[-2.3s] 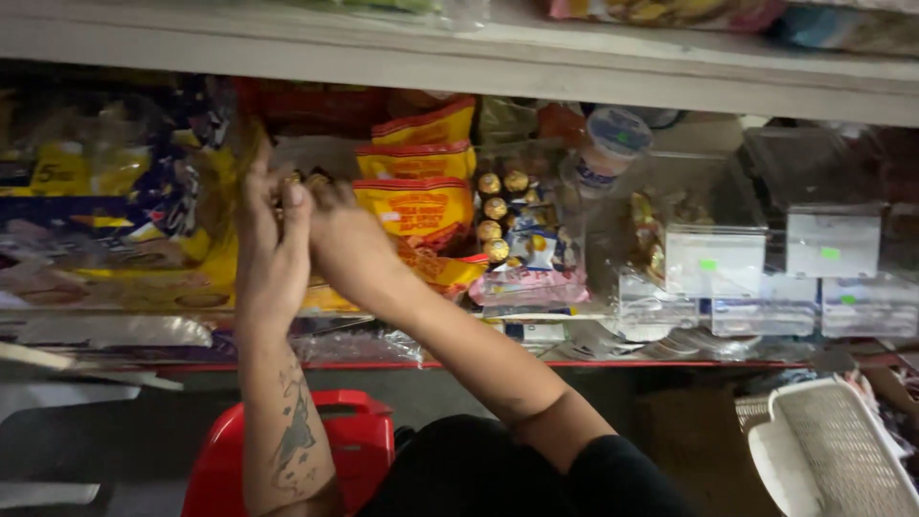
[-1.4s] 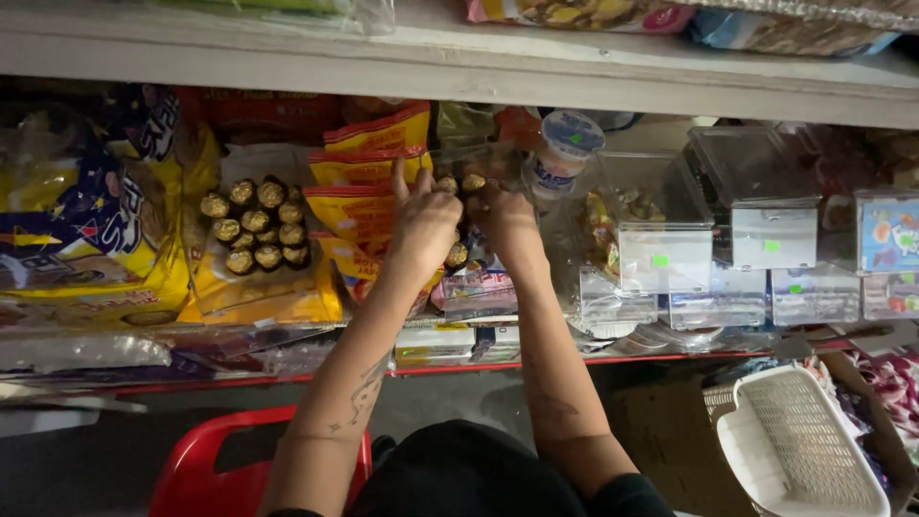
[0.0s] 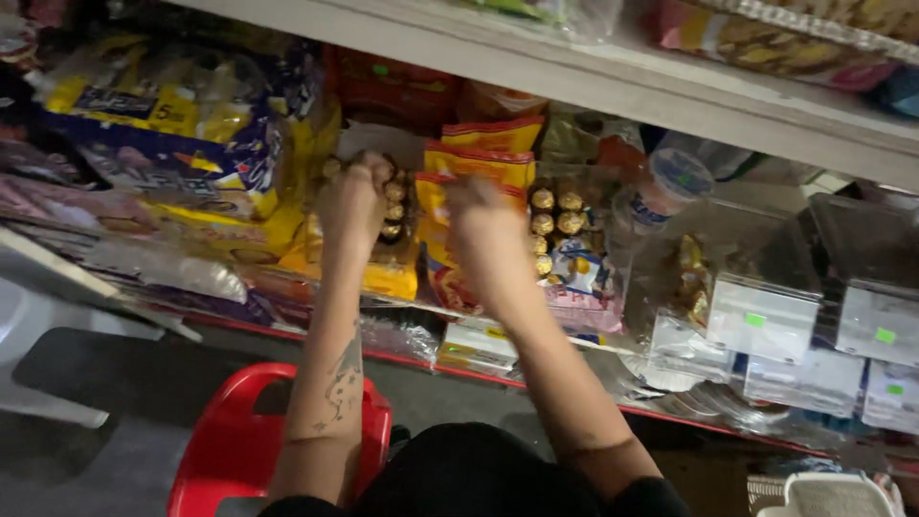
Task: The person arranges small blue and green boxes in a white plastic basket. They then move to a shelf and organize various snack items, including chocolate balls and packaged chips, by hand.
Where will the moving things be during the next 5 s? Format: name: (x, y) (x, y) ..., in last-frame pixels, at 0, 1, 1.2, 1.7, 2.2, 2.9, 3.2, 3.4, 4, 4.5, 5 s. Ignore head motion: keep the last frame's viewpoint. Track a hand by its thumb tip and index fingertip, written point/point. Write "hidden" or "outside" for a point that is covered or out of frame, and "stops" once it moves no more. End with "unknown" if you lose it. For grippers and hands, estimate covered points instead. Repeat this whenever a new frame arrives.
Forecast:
gold foil chocolate ball: hidden hidden hidden (549, 206) (561, 230) (576, 259) (570, 264) stops
gold foil chocolate ball: hidden hidden hidden hidden hidden hidden hidden hidden (388, 171) (426, 161) (471, 149)
left hand: (373, 175)/(364, 191) (376, 171)/(375, 187) (368, 182)/(361, 235) (521, 182)/(530, 176) (565, 253)/(566, 243) (573, 251)/(566, 256) (568, 252)/(570, 243) (509, 196)/(516, 182) (368, 206)/(359, 192) (372, 207)/(370, 194) (452, 162)/(456, 150)
right hand: (455, 225)/(447, 198) (380, 226)/(389, 196) (382, 232)/(386, 197) (544, 217)/(552, 190) (568, 263)/(581, 239) (574, 266)/(586, 242) (571, 267)/(575, 252) (572, 246)/(580, 219) (395, 160)/(389, 146) (395, 181)/(394, 162) (456, 162)/(457, 149)

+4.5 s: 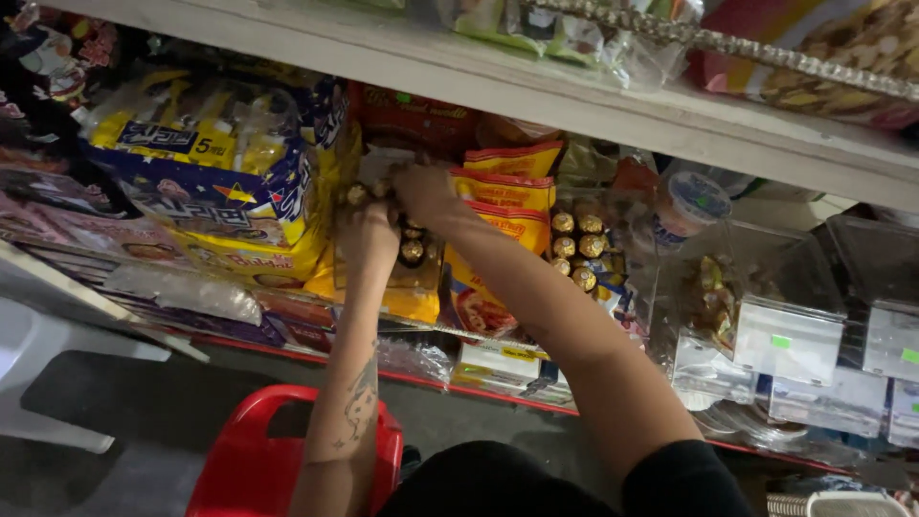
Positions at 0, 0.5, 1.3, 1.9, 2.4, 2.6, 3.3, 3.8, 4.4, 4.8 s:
gold foil chocolate ball: (441, 184) (486, 172) (616, 230) (607, 242) (610, 249) stops
gold foil chocolate ball: hidden hidden hidden hidden hidden (349, 200) (356, 200) (561, 206) (611, 267) (602, 278)
left hand: (386, 229)/(383, 215) (470, 185)/(472, 173) (585, 256)/(584, 258) (586, 261)/(602, 247) (377, 198)/(369, 223) (367, 223)/(358, 204) (378, 237)/(344, 197) (534, 213)/(532, 191) (581, 272)/(590, 266) (580, 277)/(579, 282)
right hand: (408, 202)/(406, 184) (472, 185)/(472, 171) (603, 236)/(594, 214) (610, 230)/(608, 217) (452, 191)/(441, 177) (382, 179)/(384, 175) (359, 196)/(358, 184) (550, 218)/(555, 195) (599, 274)/(612, 229) (597, 282)/(604, 259)

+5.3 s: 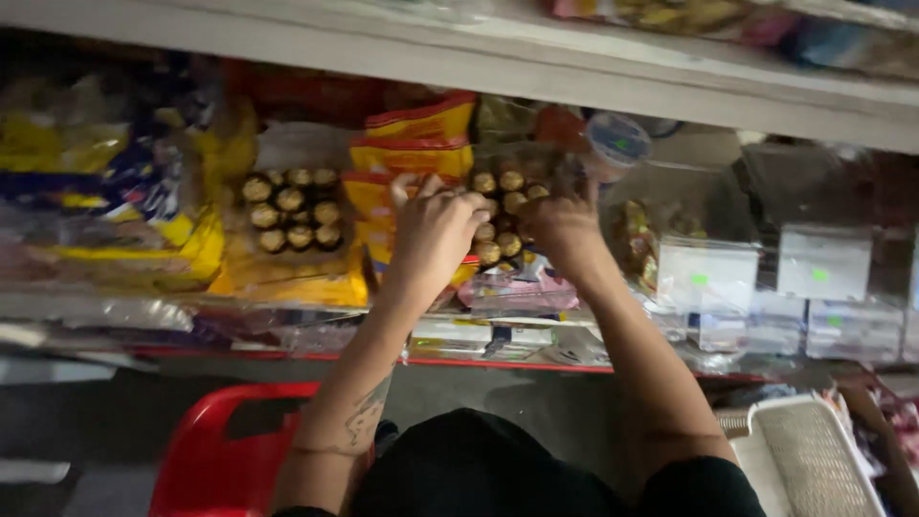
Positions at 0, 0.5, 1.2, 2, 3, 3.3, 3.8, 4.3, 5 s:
gold foil chocolate ball: hidden hidden (290, 186) (531, 163) hidden hidden (523, 179) stops
gold foil chocolate ball: hidden hidden hidden hidden hidden hidden hidden (287, 193) (478, 196)
left hand: (487, 216)/(484, 211) (282, 209)/(282, 204) (306, 234)/(296, 233) (508, 189)/(508, 177) (448, 193)/(456, 151) (267, 185)/(267, 171) (262, 210)/(264, 207) (263, 178)/(264, 219) (459, 210)/(468, 198)
right hand: (526, 230)/(518, 217) (377, 177)/(372, 177) (319, 223)/(308, 208) (524, 167)/(527, 158) (527, 178)/(527, 172) (484, 167)/(478, 153) (289, 227)/(288, 216) (272, 211)/(271, 197) (479, 204)/(489, 171)

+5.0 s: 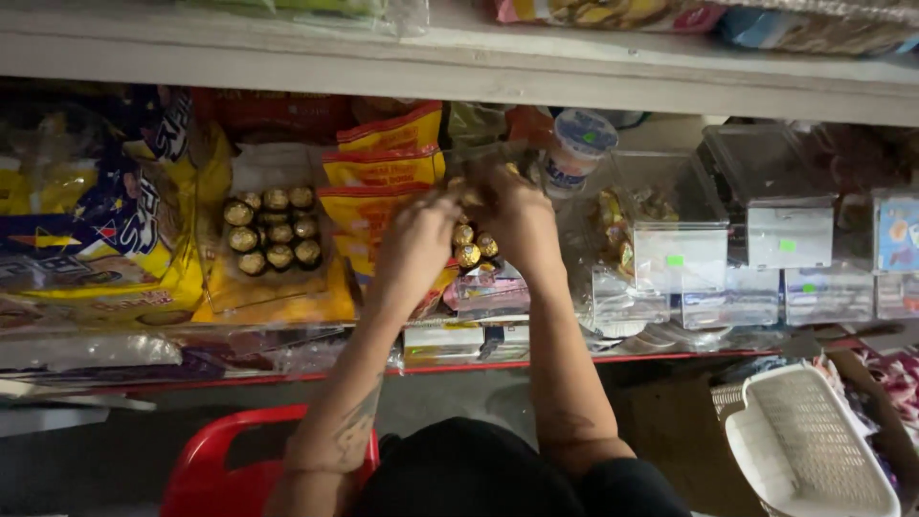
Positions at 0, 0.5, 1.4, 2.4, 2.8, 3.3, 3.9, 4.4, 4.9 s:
gold foil chocolate ball: (468, 195) (500, 221) (482, 239) stops
gold foil chocolate ball: hidden hidden hidden hidden (281, 243) (376, 214) (517, 213) stops
left hand: (450, 211)/(458, 199) (469, 227)/(479, 230) (430, 220)/(433, 197) (280, 265)/(287, 266) (259, 262)/(274, 238) (382, 210)/(384, 194) (496, 213)/(496, 195) (482, 226)/(483, 220) (476, 224)/(481, 226)
right hand: (470, 204)/(476, 171) (496, 223)/(494, 204) (484, 203)/(483, 179) (306, 268)/(312, 256) (297, 276)/(299, 257) (394, 230)/(382, 192) (514, 218)/(512, 197) (521, 220)/(505, 213) (518, 217)/(503, 204)

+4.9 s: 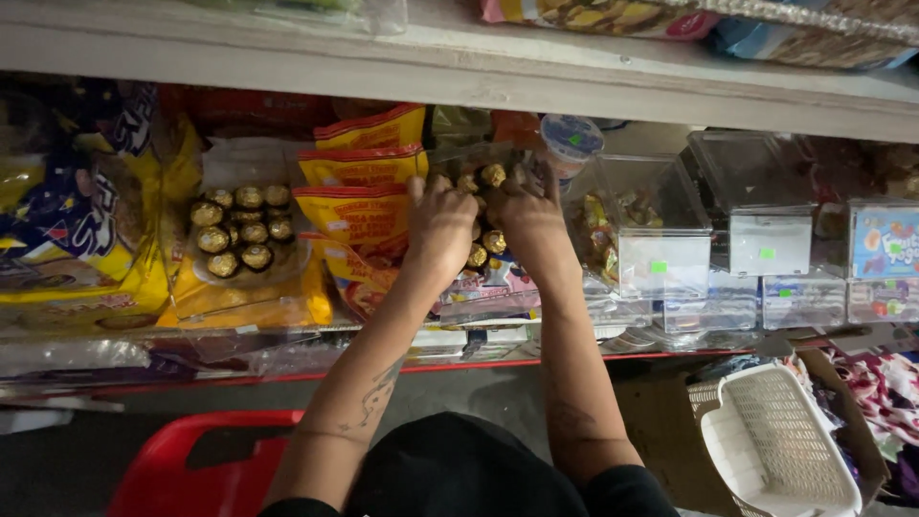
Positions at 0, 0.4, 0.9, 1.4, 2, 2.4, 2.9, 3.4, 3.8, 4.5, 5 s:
gold foil chocolate ball: hidden hidden hidden (242, 231) (329, 165) (450, 185) (442, 205) stops
left hand: (459, 216)/(464, 218) (365, 198)/(373, 163) (159, 214)/(183, 206) (168, 223)/(198, 216) (310, 169)/(312, 144) (439, 190)/(442, 172) (436, 202)/(430, 198) (435, 205)/(427, 198) (345, 185)/(343, 162) (171, 228)/(198, 220) (207, 212)/(220, 178)
right hand: (501, 210)/(487, 197) (448, 204)/(437, 180) (235, 233)/(223, 219) (219, 220)/(229, 219) (320, 179)/(325, 138) (454, 187)/(456, 169) (441, 201)/(444, 192) (447, 198)/(445, 176) (443, 178)/(444, 167) (246, 279)/(235, 255) (256, 257)/(263, 229)

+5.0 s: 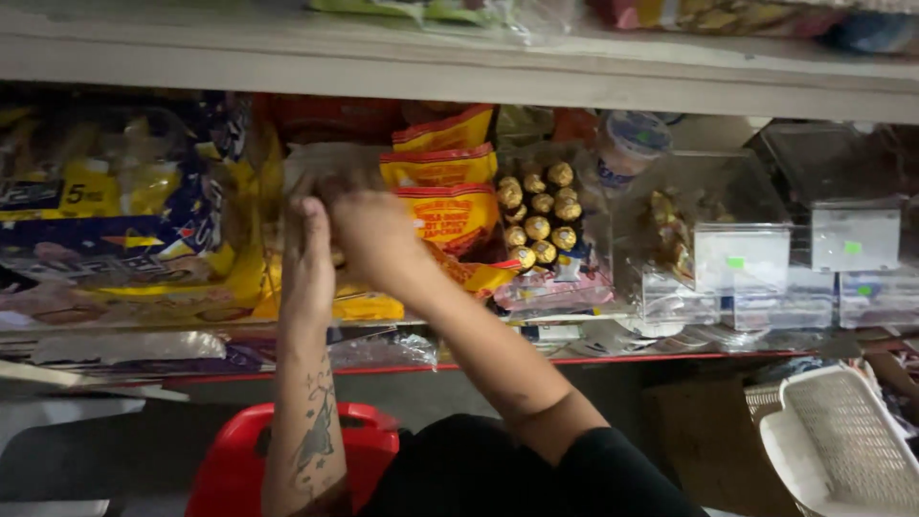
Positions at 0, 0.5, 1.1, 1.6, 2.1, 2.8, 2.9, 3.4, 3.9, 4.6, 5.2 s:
gold foil chocolate ball: (330, 191) (523, 166) (518, 169) (519, 169) (513, 173) (521, 180) stops
gold foil chocolate ball: hidden (333, 252) (333, 252) (333, 252) (333, 252) hidden hidden hidden (326, 260) (459, 200) (518, 220)
left hand: (310, 202)/(313, 171) (509, 189)/(512, 184) (504, 191)/(498, 185) (501, 169)/(499, 158) (504, 188)/(497, 178) (326, 243)/(325, 225) (334, 243)/(323, 228) (315, 250)/(297, 219) (327, 251)/(297, 222) (430, 208)/(444, 180) (498, 224)/(504, 203)
right hand: (336, 248)/(342, 221) (516, 158)/(523, 142) (519, 166)/(527, 159) (518, 168)/(527, 160) (523, 173)/(525, 168) (355, 258)/(341, 244) (335, 262)/(327, 252) (332, 264)/(331, 254) (329, 260)/(331, 253) (456, 207)/(469, 188) (513, 238)/(523, 213)

